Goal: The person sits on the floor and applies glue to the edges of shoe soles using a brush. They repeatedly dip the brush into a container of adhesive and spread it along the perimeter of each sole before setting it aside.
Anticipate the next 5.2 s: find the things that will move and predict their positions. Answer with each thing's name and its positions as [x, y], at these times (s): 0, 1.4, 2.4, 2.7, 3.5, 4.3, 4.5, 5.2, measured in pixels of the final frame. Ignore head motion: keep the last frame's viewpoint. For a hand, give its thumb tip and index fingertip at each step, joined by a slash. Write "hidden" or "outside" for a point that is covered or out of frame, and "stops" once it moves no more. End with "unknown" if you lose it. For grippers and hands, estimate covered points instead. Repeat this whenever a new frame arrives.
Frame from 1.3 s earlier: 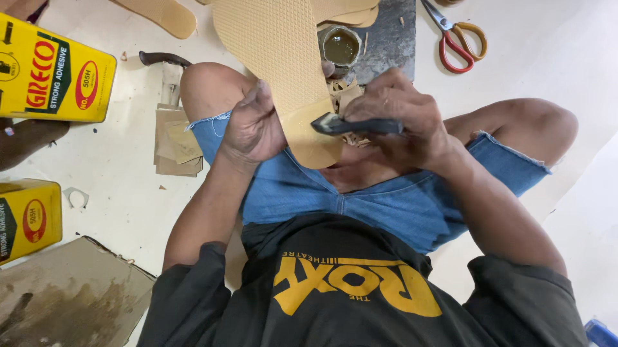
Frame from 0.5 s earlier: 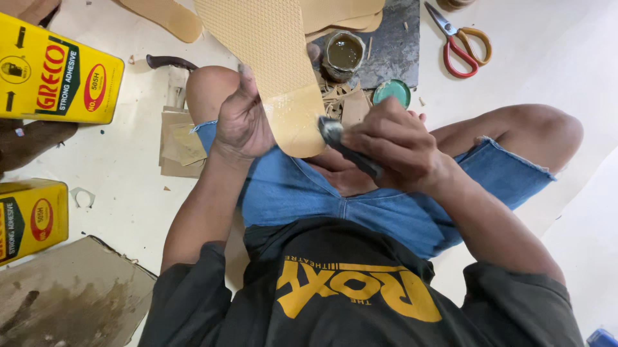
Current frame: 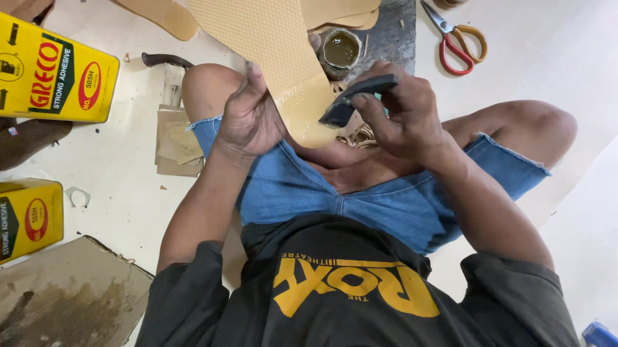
black glue brush: [357, 93] [350, 156] [356, 117] [369, 121] [382, 98] [376, 35] [354, 44] [360, 69]
tan rubber shoe sole: [272, 48] [288, 56] [294, 52] [285, 51] [250, 52] [184, 70] [191, 75] [226, 73]
left hand: [260, 64]/[292, 39] [290, 81]/[306, 58] [283, 73]/[318, 48] [270, 70]/[312, 43] [279, 80]/[284, 44] [244, 88]/[225, 69] [249, 97]/[230, 83] [254, 100]/[251, 69]
right hand: [352, 102]/[346, 90] [343, 158]/[333, 145] [356, 115]/[351, 103] [372, 124]/[367, 112] [383, 99]/[383, 92] [378, 32]/[380, 41] [348, 45]/[355, 47] [350, 71]/[348, 76]

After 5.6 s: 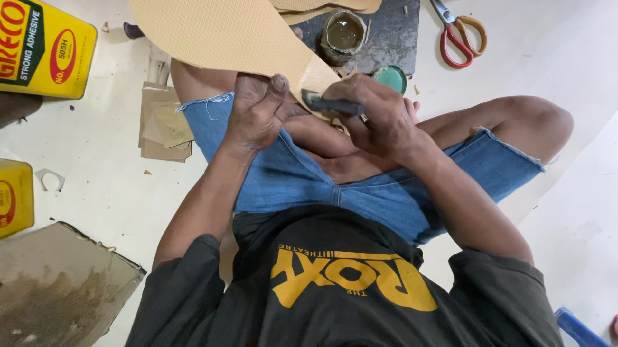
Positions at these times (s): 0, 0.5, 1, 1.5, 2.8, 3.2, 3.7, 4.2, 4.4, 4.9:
black glue brush: [333, 104] [356, 104] [346, 143] [367, 89] [427, 68] [420, 66] [416, 66] [424, 71] [429, 74] [371, 21]
tan rubber shoe sole: [243, 40] [263, 38] [250, 28] [254, 25] outside outside outside stops
left hand: [279, 76]/[281, 40] [280, 72]/[293, 44] [245, 45]/[259, 10] [253, 53]/[273, 18] outside outside outside [288, 3]/outside [288, 4]/outside outside
right hand: [337, 97]/[332, 90] [359, 101]/[352, 96] [368, 129]/[349, 131] [364, 96]/[359, 87] [432, 66]/[432, 71] [420, 66]/[421, 66] [419, 67]/[422, 57] [429, 70]/[438, 54] [439, 72]/[437, 64] [364, 27]/[366, 20]

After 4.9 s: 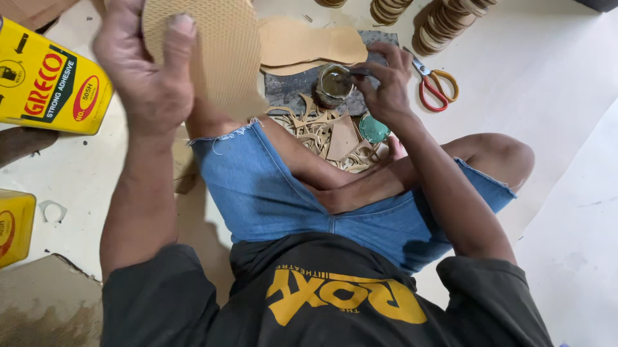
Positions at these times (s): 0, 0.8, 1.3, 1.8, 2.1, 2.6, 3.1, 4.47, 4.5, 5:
black glue brush: [357, 71] [358, 67] [374, 101] [344, 147] [350, 144] [368, 126] [379, 118] [368, 129] [368, 130] [360, 138]
tan rubber shoe sole: [212, 53] [234, 154] [277, 64] [277, 77] [275, 80] [276, 87] [276, 89] [284, 91] stops
left hand: [184, 17]/[182, 13] [233, 165]/[230, 149] [277, 101]/[290, 67] [301, 124]/[299, 87] [298, 130]/[296, 91] [298, 138]/[296, 98] [297, 143]/[294, 101] [310, 142]/[310, 89] stops
right hand: [352, 76]/[353, 71] [360, 62]/[359, 60] [373, 97]/[365, 92] [338, 141]/[339, 142] [350, 140]/[347, 133] [361, 128]/[363, 121] [374, 121]/[377, 115] [368, 133]/[370, 127] [369, 134]/[370, 127] [361, 139]/[361, 131]

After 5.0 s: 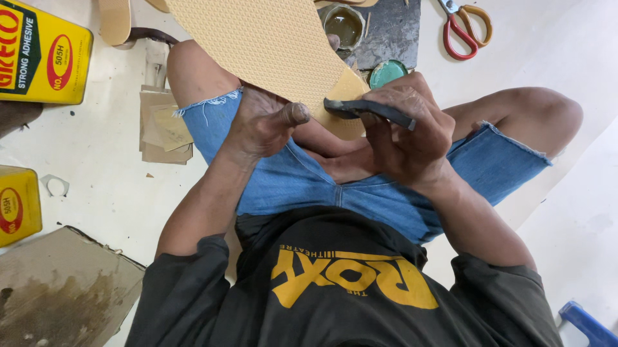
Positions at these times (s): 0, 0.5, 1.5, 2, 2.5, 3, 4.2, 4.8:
black glue brush: [370, 109] [357, 121] [352, 119] [344, 127] [371, 116] [375, 116] [389, 96] [382, 65]
tan rubber shoe sole: [275, 48] [277, 48] [276, 28] [288, 28] [296, 38] [285, 32] [252, 14] [236, 22]
left hand: [312, 111]/[306, 40] [312, 109]/[303, 38] [303, 80]/[305, 33] [287, 71]/[301, 27] [262, 72]/[315, 42] [254, 55]/[315, 33] [259, 50]/[263, 2] [275, 66]/[259, 21]
right hand: [371, 110]/[371, 100] [353, 118]/[356, 108] [350, 114]/[351, 101] [357, 121]/[346, 125] [347, 176]/[368, 108] [360, 120]/[365, 103] [381, 111]/[385, 112] [389, 68]/[390, 64]

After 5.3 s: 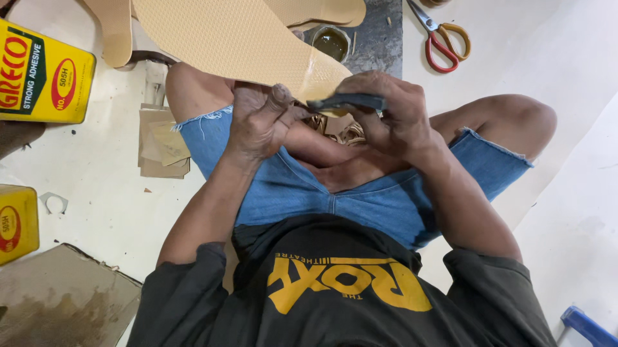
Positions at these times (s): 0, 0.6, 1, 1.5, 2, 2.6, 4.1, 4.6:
black glue brush: [348, 101] [378, 77] [351, 95] [342, 39] [339, 66] [308, 134] [347, 138] [415, 90]
tan rubber shoe sole: [243, 46] [238, 47] [216, 59] [207, 69] [227, 67] [268, 59] [237, 37] [249, 38]
left hand: [287, 88]/[285, 50] [280, 85]/[268, 48] [291, 89]/[267, 53] [225, 95]/[202, 60] [235, 95]/[232, 62] [268, 86]/[273, 58] [251, 71]/[259, 39] [235, 47]/[243, 41]
right hand: [349, 97]/[346, 86] [379, 76]/[376, 75] [360, 92]/[357, 90] [339, 39]/[344, 43] [336, 67]/[343, 67] [314, 133]/[306, 130] [332, 140]/[330, 137] [413, 92]/[414, 86]

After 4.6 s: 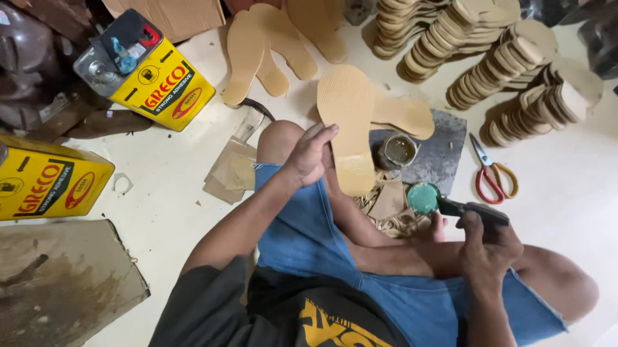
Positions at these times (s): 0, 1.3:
black glue brush: [471, 210] [448, 189]
tan rubber shoe sole: [349, 125] [253, 47]
left hand: [336, 127]/[343, 125] [344, 65]/[345, 45]
right hand: [469, 211]/[470, 207] [454, 190]/[450, 195]

